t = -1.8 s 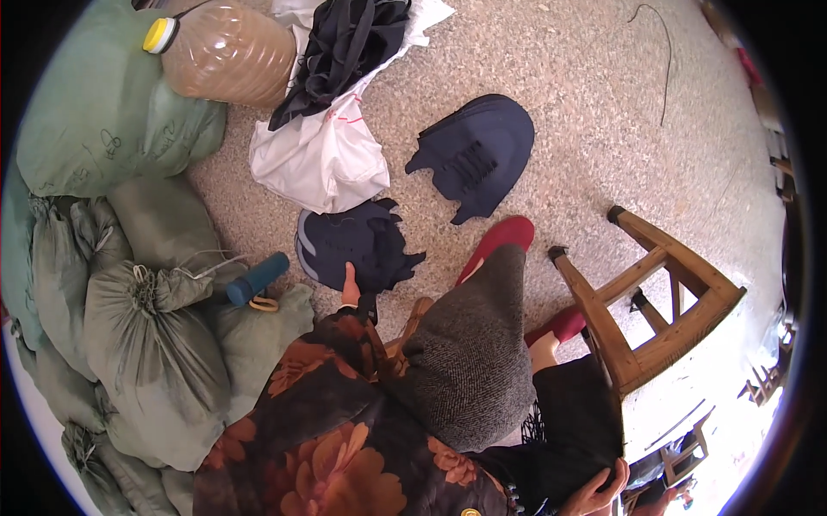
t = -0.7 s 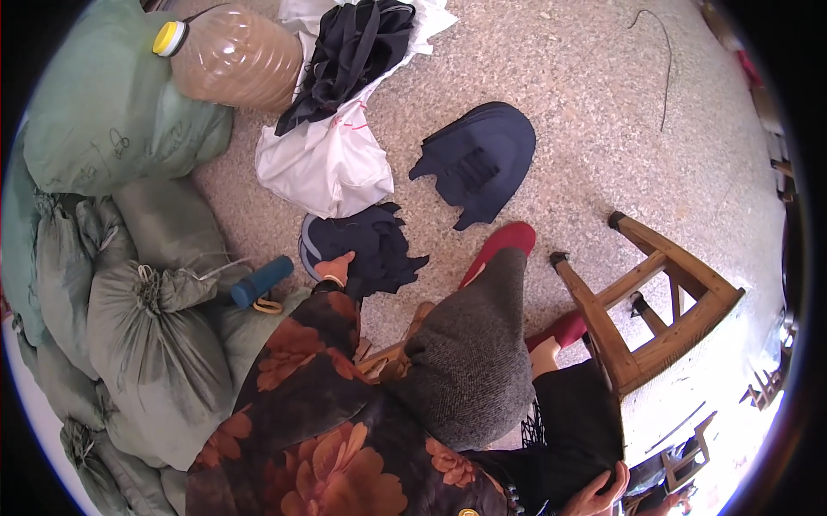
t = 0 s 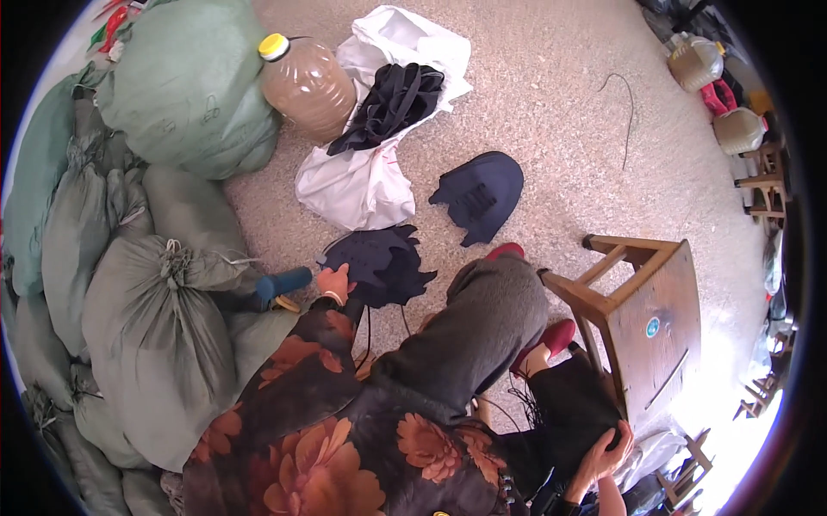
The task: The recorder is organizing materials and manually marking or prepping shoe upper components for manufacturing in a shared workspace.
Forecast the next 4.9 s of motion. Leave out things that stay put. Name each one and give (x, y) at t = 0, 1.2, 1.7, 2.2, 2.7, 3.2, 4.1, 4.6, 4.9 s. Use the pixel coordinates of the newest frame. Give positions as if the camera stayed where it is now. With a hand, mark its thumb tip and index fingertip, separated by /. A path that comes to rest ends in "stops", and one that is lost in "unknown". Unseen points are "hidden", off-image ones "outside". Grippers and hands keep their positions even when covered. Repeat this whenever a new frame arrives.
navy fabric shoe upper: (368, 262) (697, 343) (652, 344) (657, 340) (634, 315) (580, 382) (600, 372) (598, 384) (587, 403)
wooden stool: (649, 329) (649, 329) (649, 329) (649, 329) (641, 321) (604, 352) (603, 398) (604, 422) (615, 434)
thin metal lacing needle: (664, 386) (664, 386) (664, 386) (669, 370) (665, 367) (645, 366) (643, 385) stops
left hand: (345, 263)/(344, 269) (679, 355)/(681, 342) (613, 369)/(642, 342) (630, 348)/(658, 317) (623, 296)/(615, 248) (550, 380)/(550, 347) (591, 350)/(591, 309) (582, 369)/(593, 327) (584, 372)/(609, 352)
right hand: (615, 431)/(623, 424) (601, 468)/(613, 459) (629, 445)/(638, 435) (647, 386)/(653, 384) (643, 390)/(654, 381) (634, 385)/(639, 387) (629, 402)/(626, 408) (622, 403)/(621, 408) (623, 407)/(622, 408)

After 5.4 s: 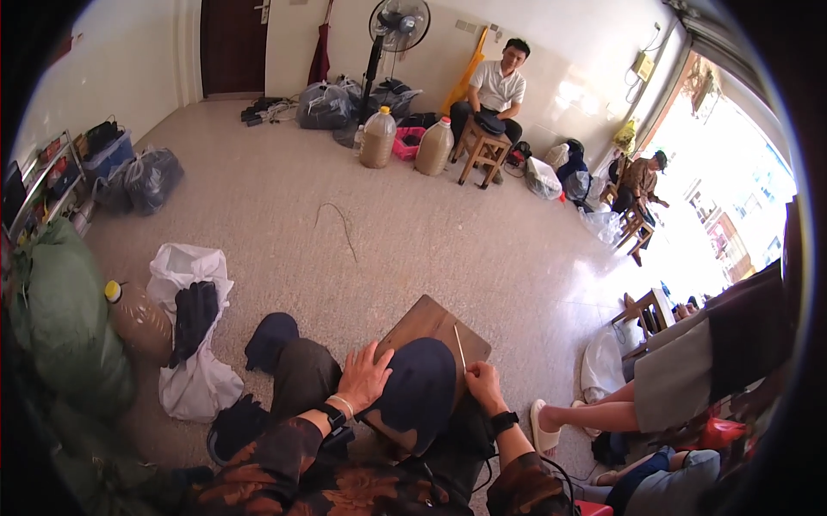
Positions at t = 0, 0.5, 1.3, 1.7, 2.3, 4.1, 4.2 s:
thin metal lacing needle: (460, 348) (516, 326) (451, 362) (448, 362) (478, 327) hidden hidden
right hand: (467, 372)/(468, 369) (506, 355)/(504, 349) (452, 384)/(449, 389) (451, 387)/(448, 389) (480, 351)/(475, 353) (505, 376)/(501, 378) (505, 379)/(501, 381)

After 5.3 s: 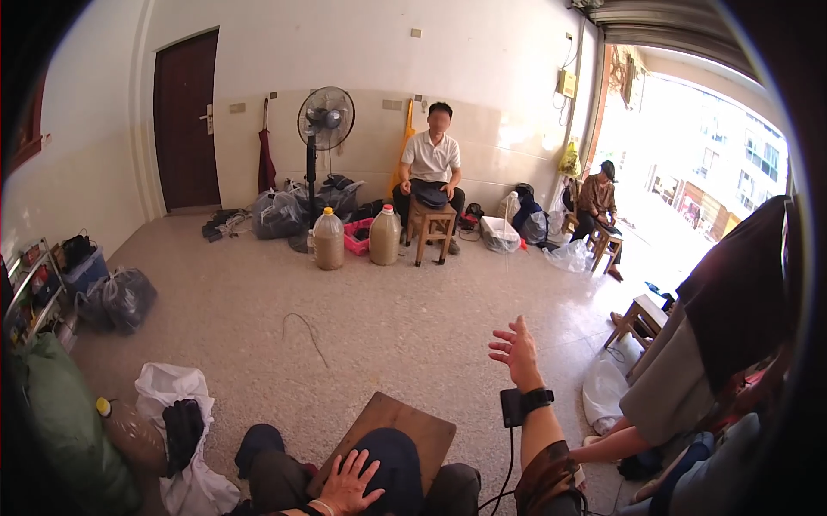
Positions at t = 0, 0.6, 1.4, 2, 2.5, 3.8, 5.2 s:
right hand: (520, 322)/(508, 328) (452, 457)/(453, 455) (453, 456)/(453, 455) (447, 445)/(457, 432) (423, 471)/(430, 454) (458, 451)/(460, 450) (457, 451)/(458, 450)

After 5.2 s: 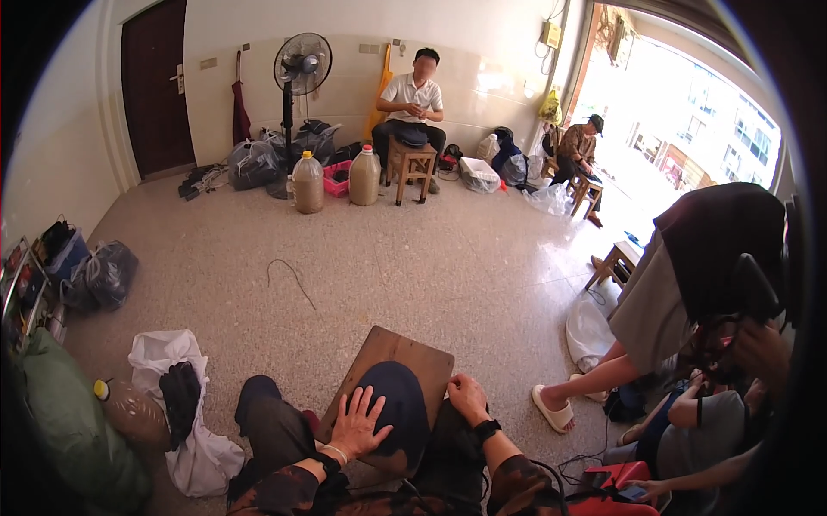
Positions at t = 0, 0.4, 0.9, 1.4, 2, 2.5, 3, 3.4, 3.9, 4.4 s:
navy fabric shoe upper: (392, 406) (394, 407) (396, 405) (390, 416) (408, 423) (404, 427) (406, 422) (407, 419) (408, 426) hidden
left hand: (390, 427)/(381, 398) (392, 426)/(383, 396) (378, 411)/(362, 381) (273, 390)/(271, 389) (263, 434)/(265, 437) (273, 396)/(271, 395) (365, 419)/(366, 418) (351, 419)/(350, 418) (334, 424)/(334, 424) (338, 425)/(337, 426)
right hand: (451, 382)/(452, 382) (455, 372)/(454, 370) (432, 364)/(432, 360) (428, 370)/(430, 356) (430, 372)/(442, 339) (423, 375)/(441, 342) unknown

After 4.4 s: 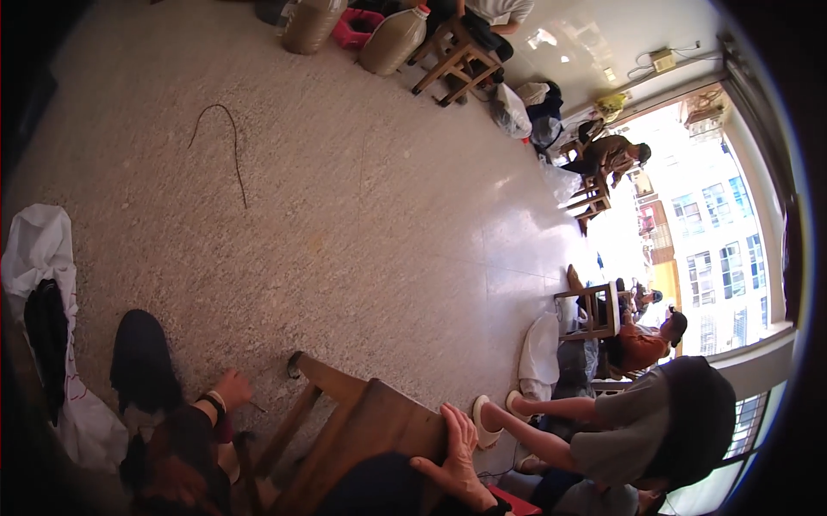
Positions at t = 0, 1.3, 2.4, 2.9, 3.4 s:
navy fabric shoe upper: hidden (350, 478) (358, 472) (347, 449) (331, 479)
wooden stool: hidden (343, 452) (366, 451) (352, 449) (340, 460)
thin metal needle with hooked tip: (253, 404) hidden (336, 484) (282, 467) (255, 474)
left hand: (242, 392)/(241, 391) (139, 341)/(136, 338) (307, 490)/(301, 484) (275, 470)/(283, 468) (252, 482)/(266, 484)

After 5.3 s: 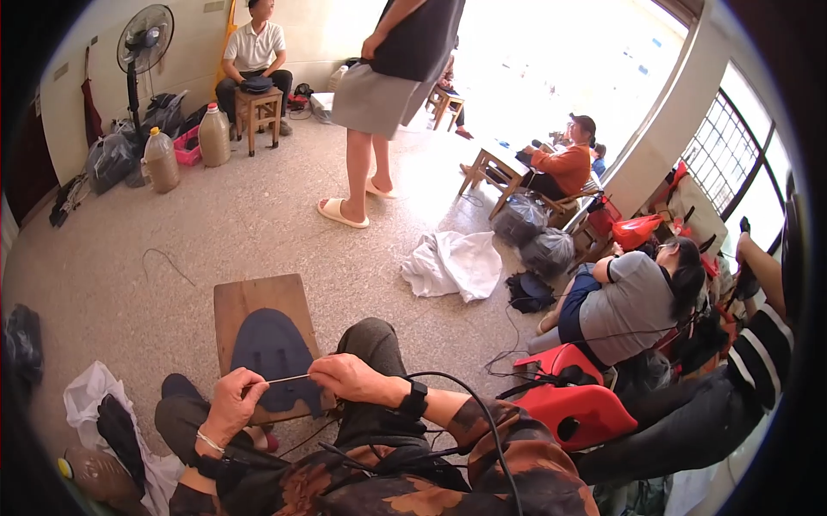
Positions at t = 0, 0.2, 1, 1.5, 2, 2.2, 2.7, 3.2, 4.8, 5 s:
thin metal needle with hooked tip: (287, 378) (292, 376) (383, 302) (542, 270) (507, 254) hidden hidden hidden (535, 240) (531, 214)
left hand: (266, 385)/(265, 385) (259, 380)/(260, 384) (272, 356)/(275, 363) (291, 384)/(290, 382) (284, 391)/(285, 388) (285, 390)/(285, 387) (264, 387)/(263, 385) (237, 386)/(234, 380) (143, 309)/(151, 308) (158, 229)/(165, 235)
right hand: (314, 378)/(315, 375) (328, 375)/(328, 375) (407, 332)/(402, 341) (510, 295)/(498, 289) (484, 276)/(470, 273) (438, 262)/(421, 259) (423, 61)/(407, 51) (528, 150)/(520, 148) (538, 258)/(531, 259) (537, 227)/(528, 227)

